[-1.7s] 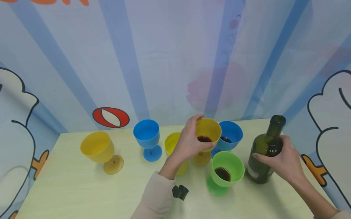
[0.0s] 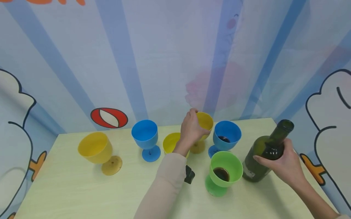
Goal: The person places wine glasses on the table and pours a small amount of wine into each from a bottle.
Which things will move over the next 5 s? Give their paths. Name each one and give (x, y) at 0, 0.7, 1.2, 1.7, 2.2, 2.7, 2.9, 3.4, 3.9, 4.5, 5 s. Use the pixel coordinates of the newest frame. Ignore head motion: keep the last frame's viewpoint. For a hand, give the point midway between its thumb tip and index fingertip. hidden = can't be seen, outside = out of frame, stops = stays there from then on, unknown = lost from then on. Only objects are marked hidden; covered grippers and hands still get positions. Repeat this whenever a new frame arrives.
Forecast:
yellow plastic goblet: (172, 147) (172, 147) (172, 147) (172, 147) (176, 151) (175, 151) (175, 151) (176, 152) (180, 154) (183, 154) (183, 154)
left hand: (201, 120) (199, 117) (187, 129) (179, 138) (175, 141) (176, 141) (177, 141) (177, 140) (182, 142) (186, 141) (186, 141)

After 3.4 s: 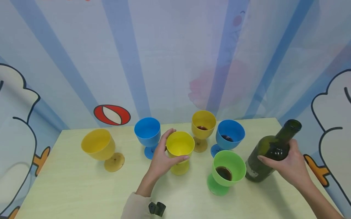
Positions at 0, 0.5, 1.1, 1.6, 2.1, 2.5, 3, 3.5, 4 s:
dark green wine bottle: (269, 154) (268, 154) (266, 154) (269, 152) (274, 143) (267, 145) (271, 144) stops
yellow plastic goblet: (180, 151) (184, 153) (187, 153) (188, 152) (192, 150) (193, 150) (195, 152) (196, 154) (197, 154)
left hand: (180, 139) (185, 140) (188, 139) (189, 139) (193, 137) (194, 137) (196, 139) (197, 141) (198, 142)
right hand: (263, 144) (262, 144) (259, 144) (261, 143) (264, 136) (257, 142) (251, 142) (246, 142) (245, 143)

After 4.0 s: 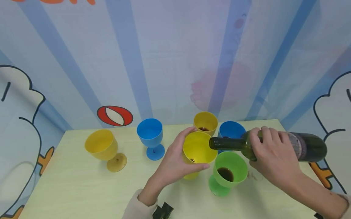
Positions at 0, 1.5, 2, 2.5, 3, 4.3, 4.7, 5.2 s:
dark green wine bottle: (273, 145) (277, 142) (279, 141) (281, 140) stops
right hand: (246, 143) (246, 139) (247, 137) (248, 136) (247, 137) stops

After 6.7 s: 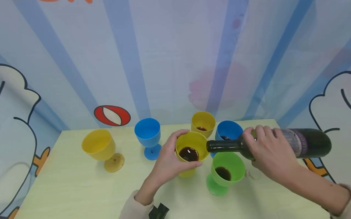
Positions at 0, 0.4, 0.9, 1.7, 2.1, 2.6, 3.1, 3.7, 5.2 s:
dark green wine bottle: (274, 144) (274, 146) (275, 146) (270, 148) (265, 151) (262, 153) (264, 153) (266, 153) (267, 153)
yellow plastic goblet: (191, 152) (189, 154) (186, 158) stops
left hand: (192, 143) (190, 144) (187, 146) (186, 147) (185, 147) (185, 147) (178, 140) (153, 125) (148, 125)
right hand: (244, 145) (249, 144) (255, 143) (257, 140) (256, 141) (254, 143) (258, 142) (261, 141) (262, 142)

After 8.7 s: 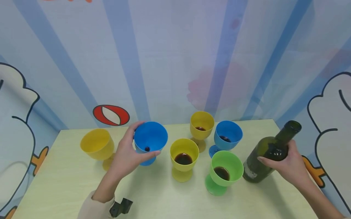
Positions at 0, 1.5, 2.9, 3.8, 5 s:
dark green wine bottle: (268, 155) (266, 140) (250, 143) (248, 141) (251, 135)
blue plastic goblet: (150, 142) (155, 146) (163, 150) (170, 153) (172, 155)
left hand: (153, 134) (159, 137) (168, 140) (175, 144) (177, 146)
right hand: (263, 145) (257, 133) (234, 142) (224, 142) (226, 132)

